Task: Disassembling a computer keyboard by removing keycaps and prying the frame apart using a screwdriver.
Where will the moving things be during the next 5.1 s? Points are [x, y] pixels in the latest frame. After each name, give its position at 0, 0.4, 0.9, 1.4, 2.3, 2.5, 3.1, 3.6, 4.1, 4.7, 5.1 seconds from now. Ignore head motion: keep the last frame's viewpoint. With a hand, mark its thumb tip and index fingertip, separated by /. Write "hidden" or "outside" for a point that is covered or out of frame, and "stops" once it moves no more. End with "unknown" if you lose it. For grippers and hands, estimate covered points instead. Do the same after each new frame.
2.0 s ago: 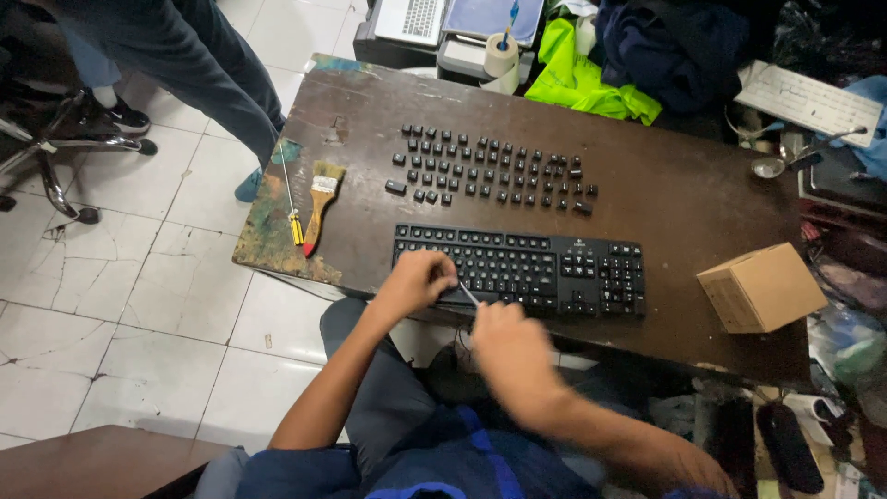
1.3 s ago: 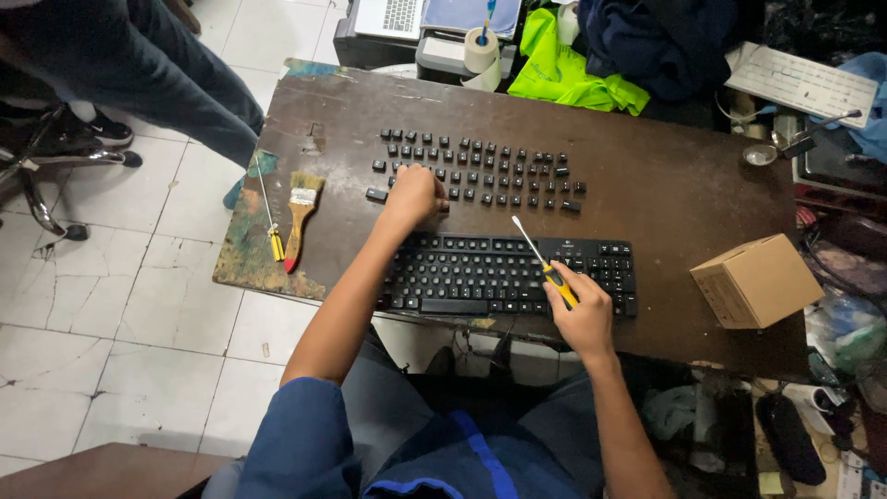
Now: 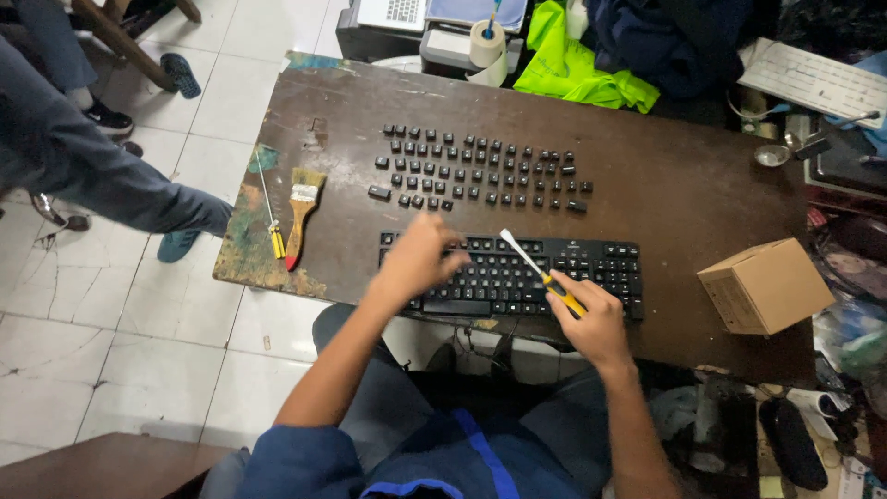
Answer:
yellow and black flathead screwdriver: [549, 281] [513, 316] [536, 303] [557, 303] [526, 320] [498, 317] [579, 283] [573, 273] stops
small black keycap: hidden [455, 295] [452, 235] [460, 209] [460, 210] [460, 210] [460, 210] hidden hidden [459, 211] [459, 212]
small black keycap: hidden hidden hidden hidden hidden [463, 291] [471, 245] [476, 214] stops
left hand: [462, 259]/[456, 245] [454, 306]/[453, 289] [453, 241]/[456, 234] [459, 207]/[457, 200] [465, 301]/[464, 289] [469, 300]/[465, 290] [467, 248]/[471, 247] [474, 214]/[477, 211] [471, 208]/[468, 203] [455, 220]/[449, 210] [458, 222]/[458, 213]
right hand: [548, 298]/[548, 274] [524, 328]/[517, 313] [545, 323]/[543, 308] [560, 317]/[559, 296] [538, 333]/[533, 315] [517, 335]/[507, 319] [590, 305]/[590, 281] [568, 290]/[575, 268] stops

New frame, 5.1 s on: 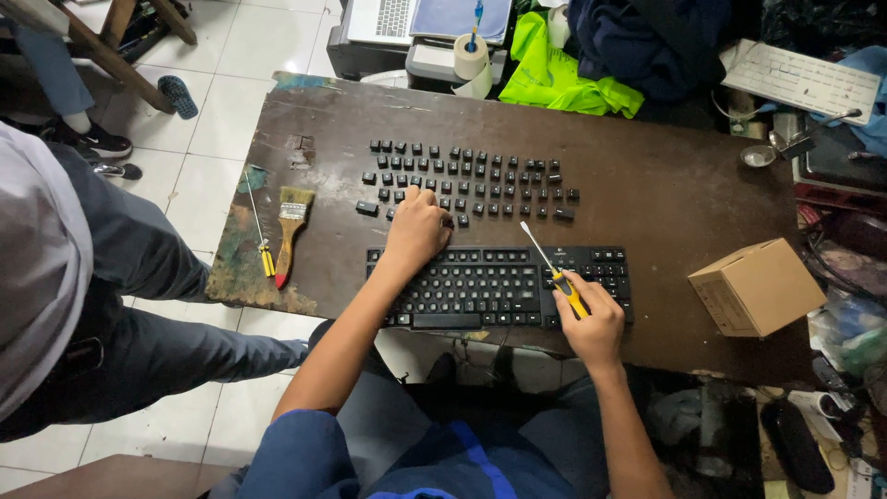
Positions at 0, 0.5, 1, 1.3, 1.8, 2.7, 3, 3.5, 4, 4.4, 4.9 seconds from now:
yellow and black flathead screwdriver: [559, 277] [536, 318] [549, 307] [556, 302] [566, 293] [552, 292] [550, 292] [558, 263] [553, 279] [542, 330] [534, 321]
small black keycap: hidden hidden hidden hidden [467, 312] [475, 225] stops
left hand: [445, 232]/[445, 222] [478, 322]/[474, 303] [474, 315]/[470, 300] [469, 314]/[471, 310] [467, 317]/[464, 306] [471, 221]/[472, 222] [472, 221]/[472, 218] [480, 321]/[475, 296] [476, 306]/[474, 300] stops
right hand: [557, 292]/[563, 272] [550, 330]/[544, 313] [483, 352]/[485, 359] [468, 359]/[471, 365] [576, 304]/[573, 286] [553, 305]/[555, 288] [551, 305]/[553, 290] [559, 277]/[563, 264] [553, 292]/[560, 279] [556, 345]/[554, 328] [543, 338]/[549, 321]

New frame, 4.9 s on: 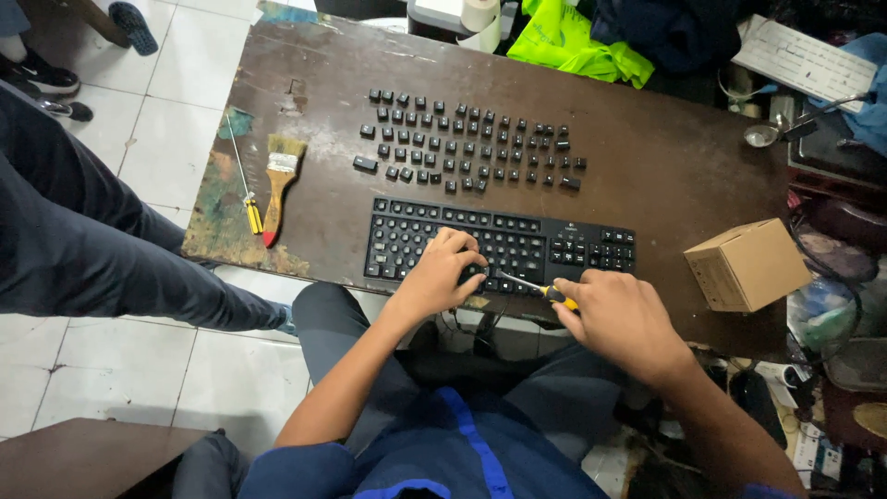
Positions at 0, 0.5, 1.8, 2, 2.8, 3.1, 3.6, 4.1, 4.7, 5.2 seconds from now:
yellow and black flathead screwdriver: [546, 291] [487, 300] [573, 262] [575, 267] [552, 300] [522, 288] [600, 246] [600, 249] [578, 305] [548, 289]
small black keycap: hidden [478, 278] [492, 193] stops
small black keycap: hidden hidden hidden hidden hidden [491, 268] [503, 215] [516, 200] stops
left hand: [480, 277]/[481, 267] [484, 278]/[483, 264] [489, 191]/[488, 186] [498, 196]/[499, 190] [495, 284]/[494, 268] [494, 280]/[494, 272] [502, 219]/[506, 212] [510, 198]/[507, 190] [508, 285]/[507, 271] [506, 282]/[503, 271]
right hand: [556, 308]/[560, 292] [467, 338]/[469, 338] [582, 278]/[584, 265] [585, 279]/[585, 265] [565, 319]/[567, 300] [528, 310]/[531, 291] [604, 265]/[607, 247] [600, 262]/[604, 250] [596, 318]/[589, 304] [559, 302]/[562, 289]

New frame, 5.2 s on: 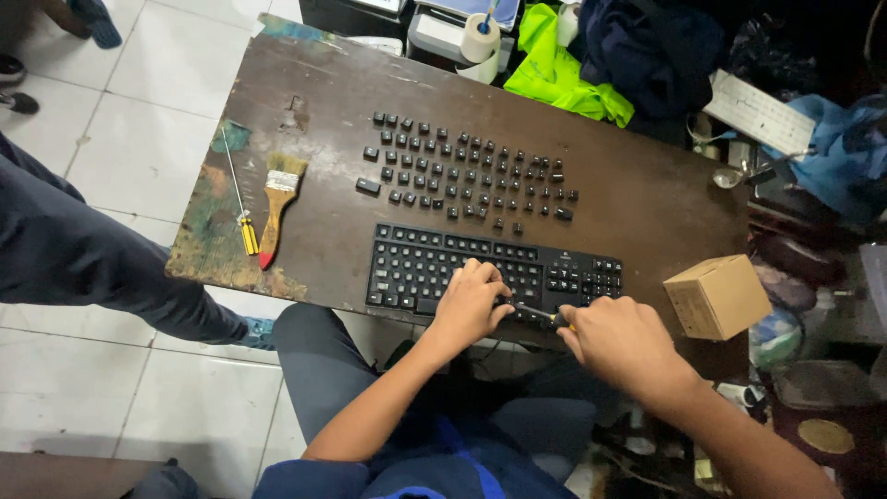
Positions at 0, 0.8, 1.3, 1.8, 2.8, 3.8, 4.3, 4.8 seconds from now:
yellow and black flathead screwdriver: [553, 319] [584, 307] [603, 297] [610, 323] [603, 327] [606, 318] [602, 304] [596, 305]
small black keycap: hidden [507, 292] [519, 230] [533, 228] stops
left hand: [507, 310]/[505, 298] [511, 308]/[507, 296] [513, 231]/[510, 222] [530, 317]/[532, 296] stops
right hand: [566, 333]/[566, 320] [603, 326]/[594, 308] [607, 312]/[608, 293] [628, 335]/[617, 321] [619, 347]/[611, 326] [608, 320]/[610, 314] [619, 325]/[611, 307] [618, 311]/[608, 296]

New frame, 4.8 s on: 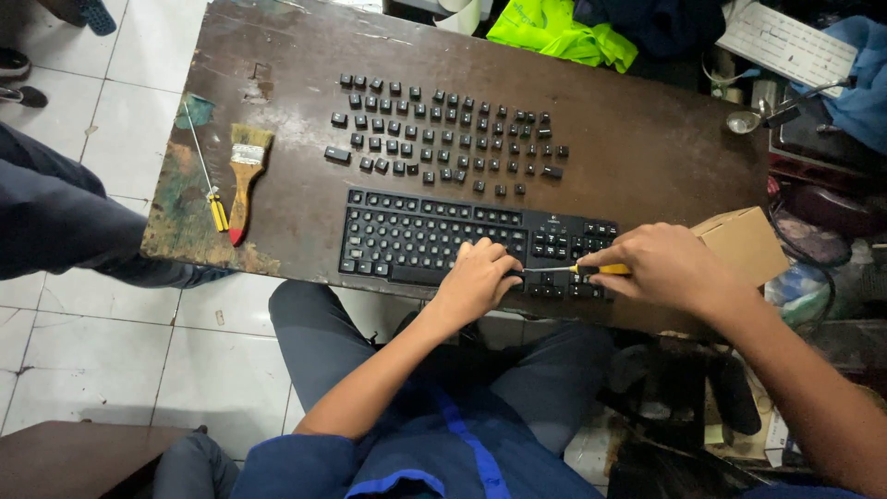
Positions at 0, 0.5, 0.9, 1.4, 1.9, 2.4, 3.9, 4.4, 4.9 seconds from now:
yellow and black flathead screwdriver: [575, 269] [599, 253] [611, 252] [614, 255] [405, 282] [382, 279] [537, 264] [532, 265] [485, 316]
wide black keycap: [514, 277] [532, 222] [542, 196] stops
black modifier keycap: hidden hidden hidden hidden [345, 276] [345, 269] [350, 197] [346, 193] [340, 195]
left hand: [517, 280]/[515, 270] [529, 239]/[532, 226] [537, 184]/[533, 177] [545, 206]/[545, 197] [345, 285]/[348, 270] [348, 281]/[347, 264] [350, 197]/[346, 179] [342, 191]/[332, 173] [403, 307]/[403, 291]
right hand: [596, 274]/[589, 259] [606, 272]/[610, 250] [617, 270]/[621, 250] [618, 273]/[624, 254] [420, 290]/[412, 274] [392, 285]/[396, 267] [541, 281]/[544, 259] [537, 282]/[538, 261] [501, 330]/[491, 310]

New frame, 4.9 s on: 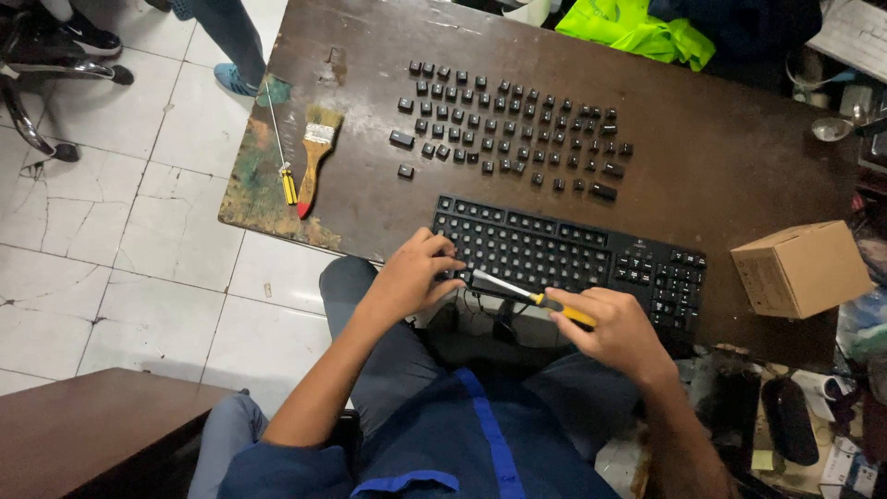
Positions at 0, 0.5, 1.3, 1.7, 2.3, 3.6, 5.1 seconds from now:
yellow and black flathead screwdriver: [541, 299] [510, 293] [596, 243] [591, 247] [589, 247] [577, 262] [571, 254]
black modifier keycap: [462, 276] [449, 273] [408, 210] [410, 207] [431, 178] stops
black modifier keycap: hidden hidden hidden hidden hidden [463, 282] [455, 180]
left hand: [458, 284]/[460, 268] [452, 286]/[461, 253] [413, 218]/[415, 208] [413, 217]/[411, 201] [427, 189]/[428, 176] [463, 294]/[463, 279] [507, 246]/[502, 231]
right hand: [557, 315]/[548, 294] [525, 309]/[521, 289] [596, 262]/[603, 241] [590, 264]/[598, 243] [590, 264]/[599, 244] [584, 283]/[584, 255] [575, 269]/[579, 247]

